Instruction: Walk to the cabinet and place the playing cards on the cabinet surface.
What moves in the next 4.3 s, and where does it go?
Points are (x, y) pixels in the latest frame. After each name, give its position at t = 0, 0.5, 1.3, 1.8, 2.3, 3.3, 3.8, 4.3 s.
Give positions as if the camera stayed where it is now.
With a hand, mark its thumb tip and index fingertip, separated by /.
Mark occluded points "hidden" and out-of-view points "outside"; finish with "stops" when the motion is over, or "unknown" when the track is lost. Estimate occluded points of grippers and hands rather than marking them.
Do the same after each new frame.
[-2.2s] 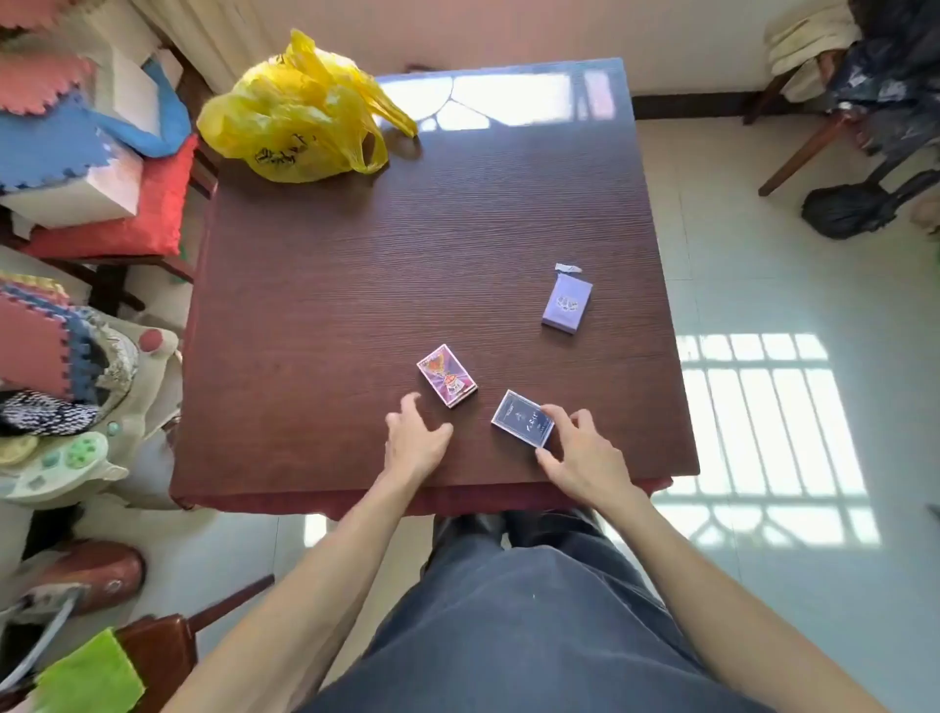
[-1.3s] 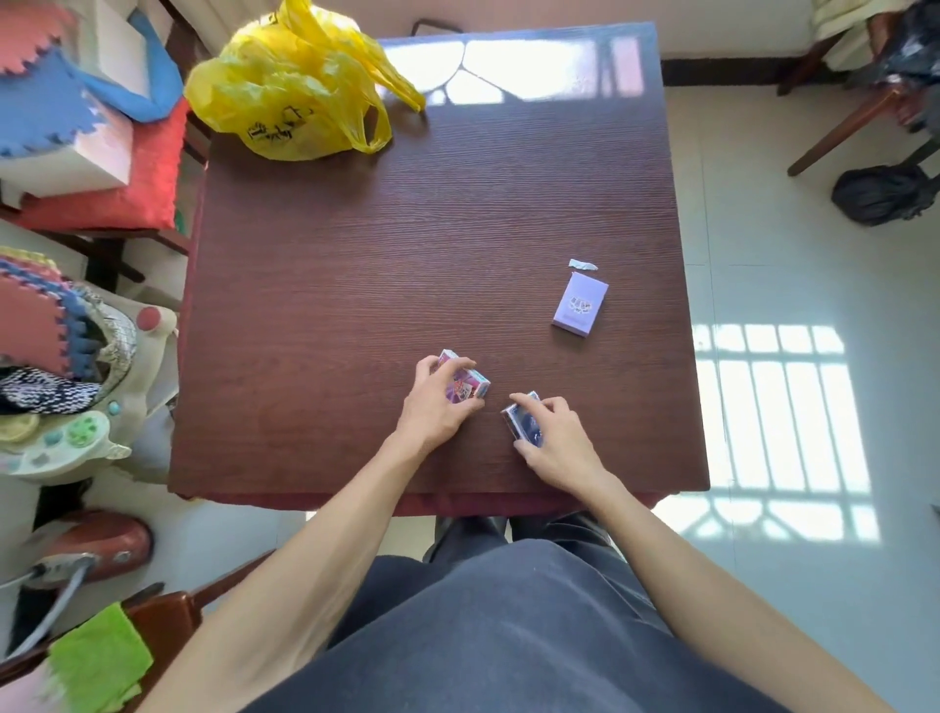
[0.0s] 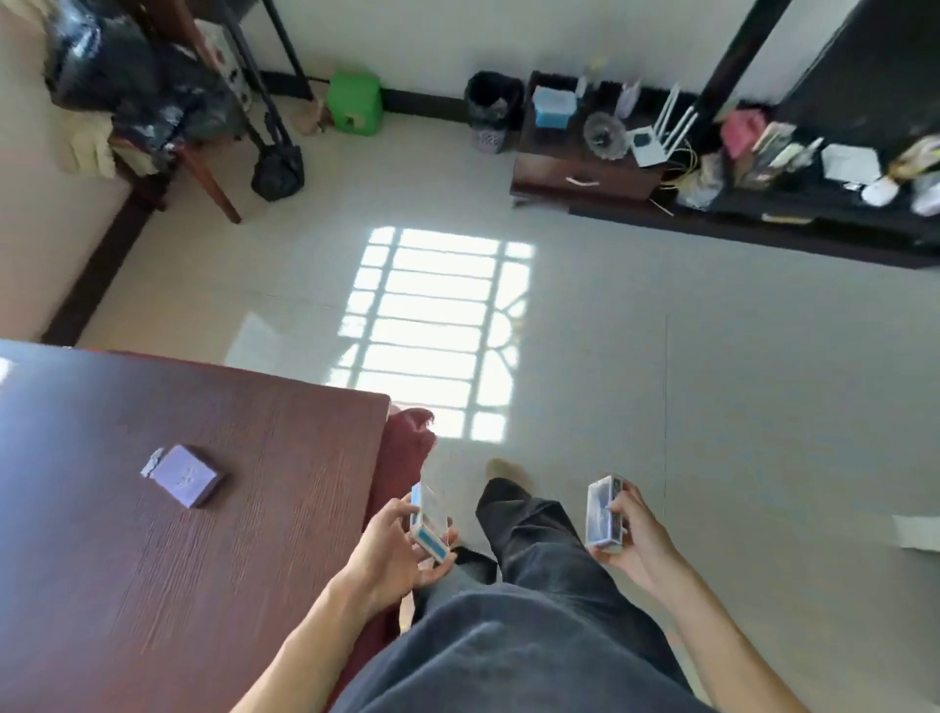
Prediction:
colorful pink deck of playing cards: (429, 522) (500, 412) (549, 219) (595, 125) (578, 84) (557, 137) (541, 143) (542, 144)
dark blue deck of playing cards: (604, 513) (704, 496) (711, 251) (706, 157) (680, 84) (581, 144) (560, 142) (564, 145)
left hand: (425, 515)/(439, 511) (504, 388)/(503, 413) (554, 195)/(551, 211) (605, 96)/(598, 130) (582, 57)/(582, 84) (561, 127)/(559, 137) (545, 135)/(537, 142) (529, 142)/(520, 144)
right hand: (609, 511)/(599, 489) (716, 484)/(700, 480) (714, 238)/(709, 232) (710, 142)/(703, 142) (683, 64)/(678, 69) (578, 138)/(578, 134) (558, 146)/(560, 133) (596, 179)/(594, 178)

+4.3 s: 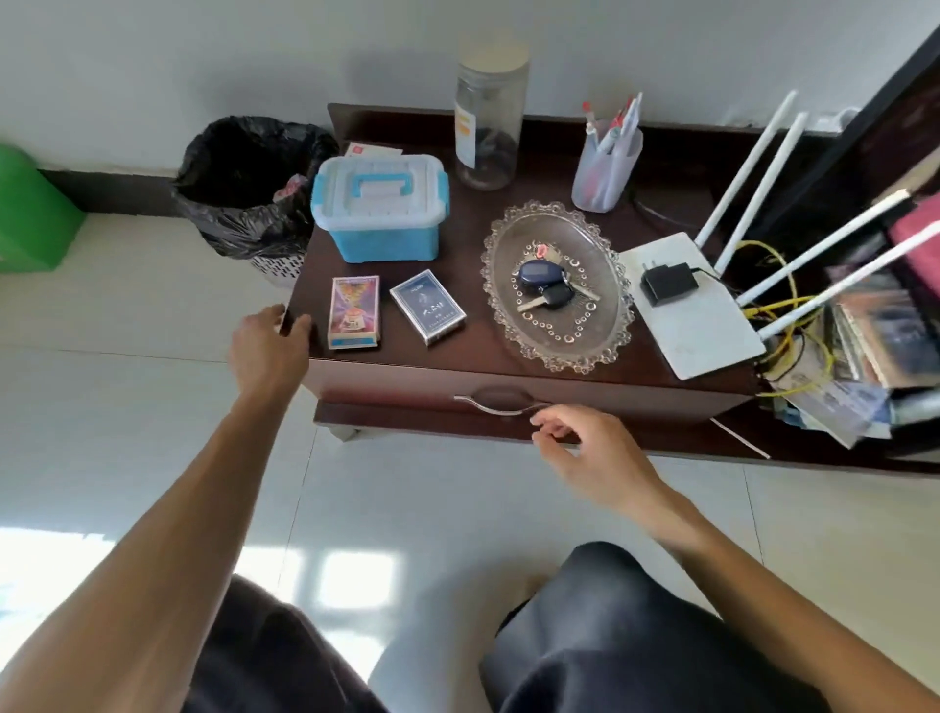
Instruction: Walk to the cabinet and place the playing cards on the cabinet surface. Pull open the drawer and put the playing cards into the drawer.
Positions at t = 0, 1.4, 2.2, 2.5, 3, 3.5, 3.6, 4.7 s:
dark blue deck of playing cards: (427, 306) (427, 306) (427, 306) (427, 306) (416, 299) (428, 311) (462, 352) (639, 486)
dark wooden drawer with metal handle: (507, 400) (504, 454) (502, 496) (494, 500) stops
left hand: (301, 315)/(286, 315) (307, 331)/(291, 339) (305, 354)/(286, 347) (330, 482)/(330, 479) (365, 520)/(334, 550) (374, 518)/(349, 550) (383, 511)/(356, 544) (422, 517)/(385, 558)
right hand: (538, 438)/(531, 425) (497, 531)/(491, 488) (528, 588)/(506, 596) (521, 425)/(509, 422) (407, 337)/(413, 280) (412, 343)/(415, 284) (452, 387)/(437, 325) (665, 496)/(612, 481)

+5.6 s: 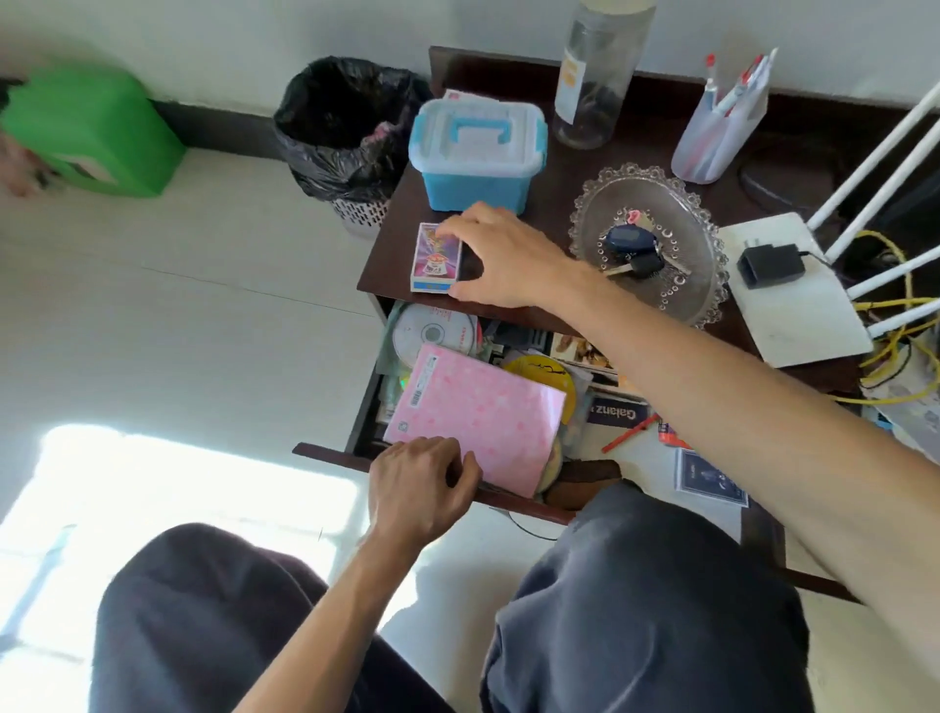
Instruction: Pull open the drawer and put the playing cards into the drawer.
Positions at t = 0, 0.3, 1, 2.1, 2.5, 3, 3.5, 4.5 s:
colorful pink deck of playing cards: (436, 256) (427, 260) (468, 287) (677, 505) (692, 524) (702, 519) stops
right hand: (448, 293)/(441, 235) (425, 298)/(405, 239) (450, 322)/(452, 257) (669, 529)/(658, 505) (680, 526)/(669, 517) (667, 512)/(674, 467) (668, 505)/(669, 453) unknown

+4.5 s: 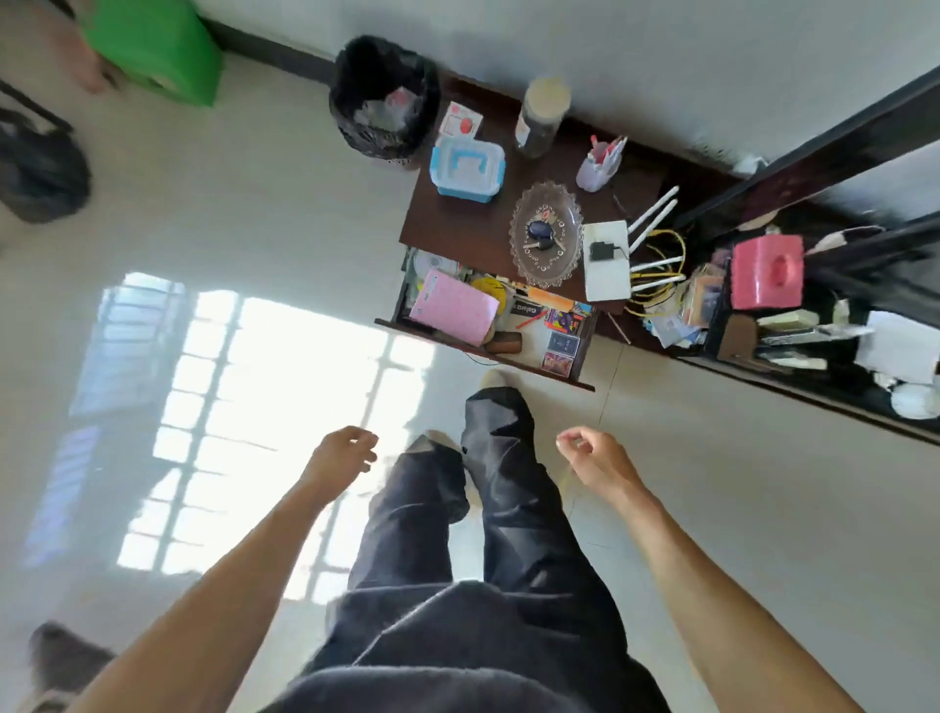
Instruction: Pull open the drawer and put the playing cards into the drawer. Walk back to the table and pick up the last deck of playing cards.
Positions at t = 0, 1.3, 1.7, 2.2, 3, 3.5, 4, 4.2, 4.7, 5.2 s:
left hand: (372, 445)/(374, 451) outside outside outside outside outside outside outside outside outside
right hand: (558, 441)/(556, 445) outside outside outside outside outside outside outside outside outside

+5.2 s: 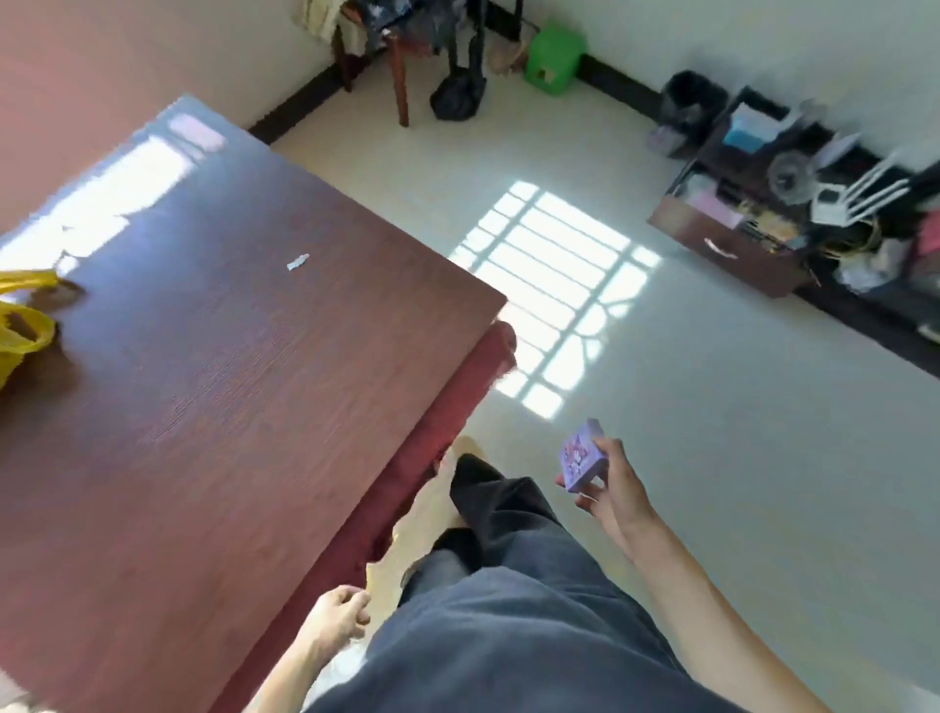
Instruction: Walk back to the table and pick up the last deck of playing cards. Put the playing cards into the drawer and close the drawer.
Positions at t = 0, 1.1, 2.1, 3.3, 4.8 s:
lavender deck of playing cards: (583, 456) (912, 541) outside outside (774, 260)
left hand: (363, 610)/(367, 618) (620, 464)/(610, 472) (824, 222)/(813, 232) (847, 143)/(842, 150) (739, 241)/(730, 238)
right hand: (592, 444)/(574, 444) outside/(897, 523) outside outside (768, 257)/(777, 258)

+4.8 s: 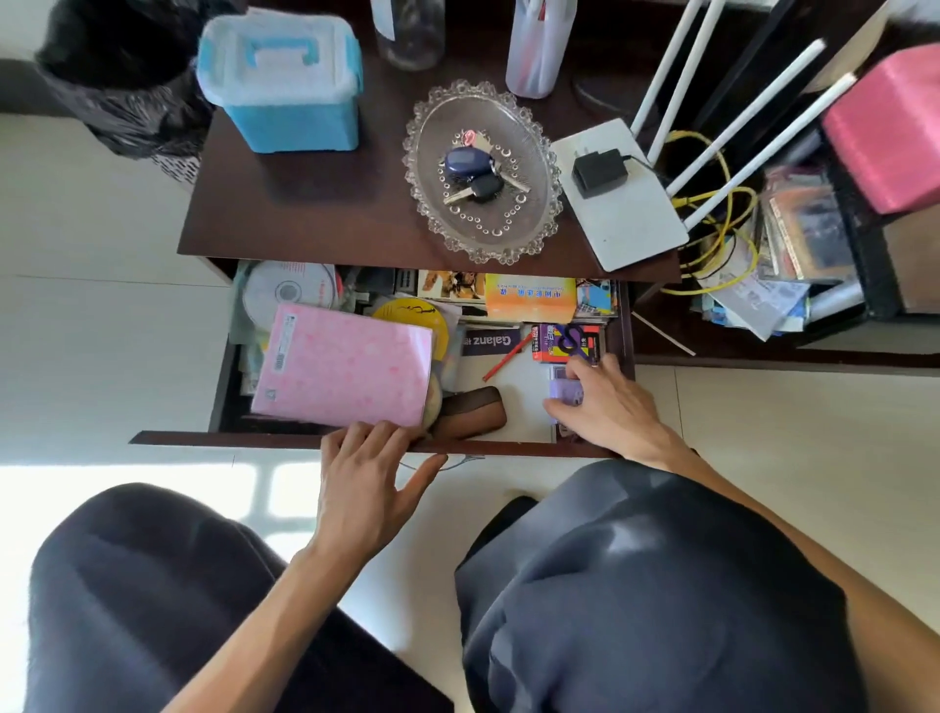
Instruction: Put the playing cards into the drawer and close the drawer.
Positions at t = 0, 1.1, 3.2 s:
lavender deck of playing cards: (567, 390) (566, 410) (585, 366)
dark wooden drawer with metal handle: (430, 391) (430, 391) (441, 357)
left hand: (436, 457)/(415, 440) (437, 456)/(415, 441) (233, 374)/(231, 362)
right hand: (547, 404)/(571, 384) (550, 423)/(561, 409) (618, 397)/(608, 404)

